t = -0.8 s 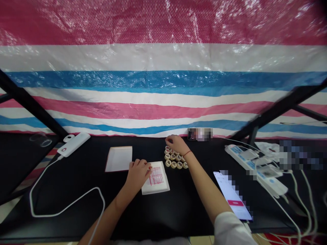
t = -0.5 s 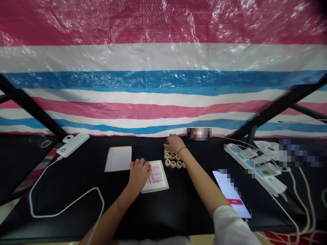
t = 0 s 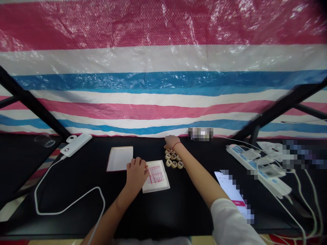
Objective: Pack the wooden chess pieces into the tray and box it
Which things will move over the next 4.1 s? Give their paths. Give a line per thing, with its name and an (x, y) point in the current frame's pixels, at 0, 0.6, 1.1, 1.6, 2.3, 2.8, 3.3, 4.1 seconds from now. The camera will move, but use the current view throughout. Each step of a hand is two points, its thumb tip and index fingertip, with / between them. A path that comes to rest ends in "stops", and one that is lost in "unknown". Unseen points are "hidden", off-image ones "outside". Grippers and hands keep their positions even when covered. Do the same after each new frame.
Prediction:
round wooden chess piece, red character: (167, 145) (145, 167) hidden hidden hidden hidden hidden hidden
round wooden chess piece, red character: hidden (172, 145) (172, 145) (172, 145) (156, 155) (156, 162) (166, 162) (150, 168)
left hand: (145, 169)/(145, 165) (143, 170)/(143, 157) (143, 169)/(147, 163) (145, 168)/(147, 166) (149, 169)/(149, 159) (146, 167)/(147, 163) (151, 171)/(152, 171) (146, 169)/(148, 164)
right hand: (165, 146)/(165, 142) (149, 170)/(144, 168) (157, 158)/(154, 155) (170, 148)/(170, 145) (154, 156)/(153, 152) (154, 164)/(154, 160) (164, 166)/(163, 160) (153, 172)/(149, 170)

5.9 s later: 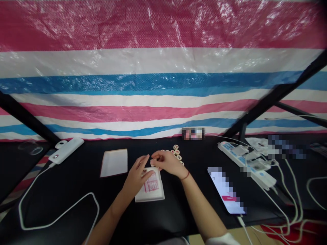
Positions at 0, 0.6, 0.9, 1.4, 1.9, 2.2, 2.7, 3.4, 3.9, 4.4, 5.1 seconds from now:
round wooden chess piece, red character: (153, 161) (161, 161) (160, 169) (150, 171) hidden hidden hidden hidden hidden hidden hidden
round wooden chess piece, red character: (176, 147) (176, 147) (176, 147) (176, 147) (176, 147) (175, 143) (160, 151) (165, 163) (160, 169) (156, 170) (156, 172)
left hand: (150, 170)/(149, 156) (148, 172)/(149, 172) (150, 175)/(152, 173) (146, 176)/(151, 165) (152, 173)/(156, 171) (152, 173)/(156, 170) (154, 166)/(154, 153) (155, 174)/(158, 176) (155, 172)/(156, 167) (153, 175)/(155, 164) (159, 176)/(157, 164)
right hand: (152, 159)/(152, 157) (160, 161)/(161, 160) (158, 168)/(158, 166) (151, 175)/(149, 174) (173, 143)/(174, 139) (173, 145)/(173, 143) (159, 150)/(160, 147) (165, 163)/(165, 163) (161, 171)/(158, 168) (159, 172)/(154, 169) (161, 150)/(160, 149)

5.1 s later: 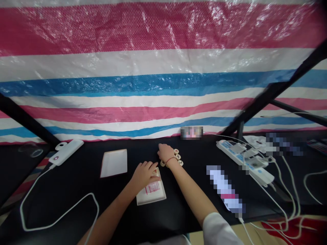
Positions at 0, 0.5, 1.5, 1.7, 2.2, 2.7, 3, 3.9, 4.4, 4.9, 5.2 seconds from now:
round wooden chess piece, red character: (160, 152) (142, 165) (140, 181) (140, 182) (139, 181) (139, 180) (138, 179) hidden hidden hidden hidden
round wooden chess piece, red character: (167, 152) (167, 152) (167, 152) (167, 152) (167, 152) (166, 151) (164, 149) (156, 169) (145, 180) (143, 179) hidden
left hand: (159, 176)/(157, 164) (140, 171)/(141, 166) (136, 187)/(139, 173) (131, 185)/(137, 171) (137, 185)/(143, 170) (141, 182)/(146, 169) (139, 177)/(142, 166) (144, 184)/(146, 185) (145, 185)/(147, 169) (144, 184)/(147, 169) (148, 182)/(152, 168)
right hand: (161, 150)/(159, 149) (143, 165)/(142, 161) (144, 184)/(138, 182) (143, 184)/(138, 185) (146, 180)/(145, 182) (166, 151)/(164, 151) (163, 149)/(163, 148) (154, 171)/(154, 168) (148, 184)/(143, 184) (150, 178)/(147, 179) (169, 151)/(168, 149)

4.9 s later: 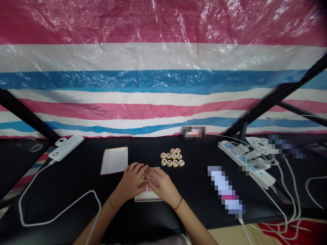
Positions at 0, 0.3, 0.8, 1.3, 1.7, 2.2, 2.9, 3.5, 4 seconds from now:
round wooden chess piece, red character: (173, 151) (173, 151) (172, 148) (155, 161) (165, 161) (159, 176) (151, 179) stops
left hand: (144, 182)/(148, 167) (149, 180)/(153, 166) (149, 179)/(153, 166) (153, 166)/(155, 159) (150, 178)/(151, 179) (152, 180)/(153, 181) (149, 182)/(153, 169) (149, 181)/(153, 167) (152, 181)/(153, 166)
right hand: (151, 177)/(148, 177) (170, 149)/(169, 147) (171, 151)/(169, 148) (153, 164)/(152, 158) (162, 161)/(162, 159) (158, 180)/(156, 176) (154, 182)/(151, 181) (160, 171)/(159, 171) (174, 149)/(173, 146)

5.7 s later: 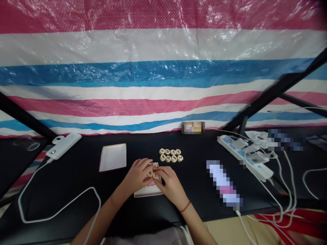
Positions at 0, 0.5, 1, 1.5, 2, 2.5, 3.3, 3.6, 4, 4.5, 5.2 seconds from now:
round wooden chess piece, black character: (162, 151) (162, 151) (160, 150) (139, 167) (149, 168) (142, 183) (137, 180) stops
round wooden chess piece, black character: (168, 151) (168, 151) (168, 151) (168, 151) (168, 151) (168, 151) (168, 151) (167, 150) (164, 149) (146, 168) (155, 171)
left hand: (152, 177)/(156, 167) (152, 175)/(156, 166) (148, 173)/(151, 160) (135, 173)/(135, 161) (137, 186)/(139, 183) (133, 181)/(137, 178) (135, 180)/(138, 174) (142, 176)/(145, 163) (143, 172)/(143, 160) (143, 172)/(145, 166) (144, 183)/(145, 183)
right hand: (156, 179)/(154, 176) (157, 175)/(155, 173) (158, 152)/(159, 148) (138, 165)/(137, 161) (146, 168)/(147, 166) (145, 186)/(137, 182) (157, 161)/(154, 160) (163, 149)/(165, 148) (162, 149)/(163, 149) (143, 174)/(142, 167) (153, 175)/(153, 170)

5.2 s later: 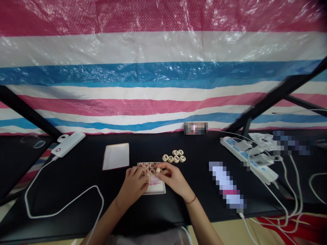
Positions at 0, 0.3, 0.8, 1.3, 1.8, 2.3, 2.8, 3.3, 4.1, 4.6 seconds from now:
round wooden chess piece, black character: (158, 170) (149, 181) (147, 179) stops
round wooden chess piece, black character: (175, 152) (175, 152) (175, 152) (175, 152) (174, 150) (153, 168) (167, 162) (168, 166) (153, 177) (154, 176)
left hand: (147, 182)/(148, 182) (141, 178)/(147, 171) (147, 189)/(148, 169) (146, 193)/(149, 178) (147, 190)/(149, 176) (151, 170)/(154, 161) (145, 173)/(144, 173) (153, 179)/(154, 181) (148, 181)/(154, 167) (149, 180)/(154, 165)
right hand: (156, 174)/(156, 169) (151, 184)/(145, 182) (148, 182)/(146, 175) (172, 151)/(172, 148) (173, 152)/(173, 150) (152, 166)/(149, 164) (167, 160)/(165, 157) (168, 163)/(165, 161) (155, 180)/(155, 180) (175, 152)/(176, 150)

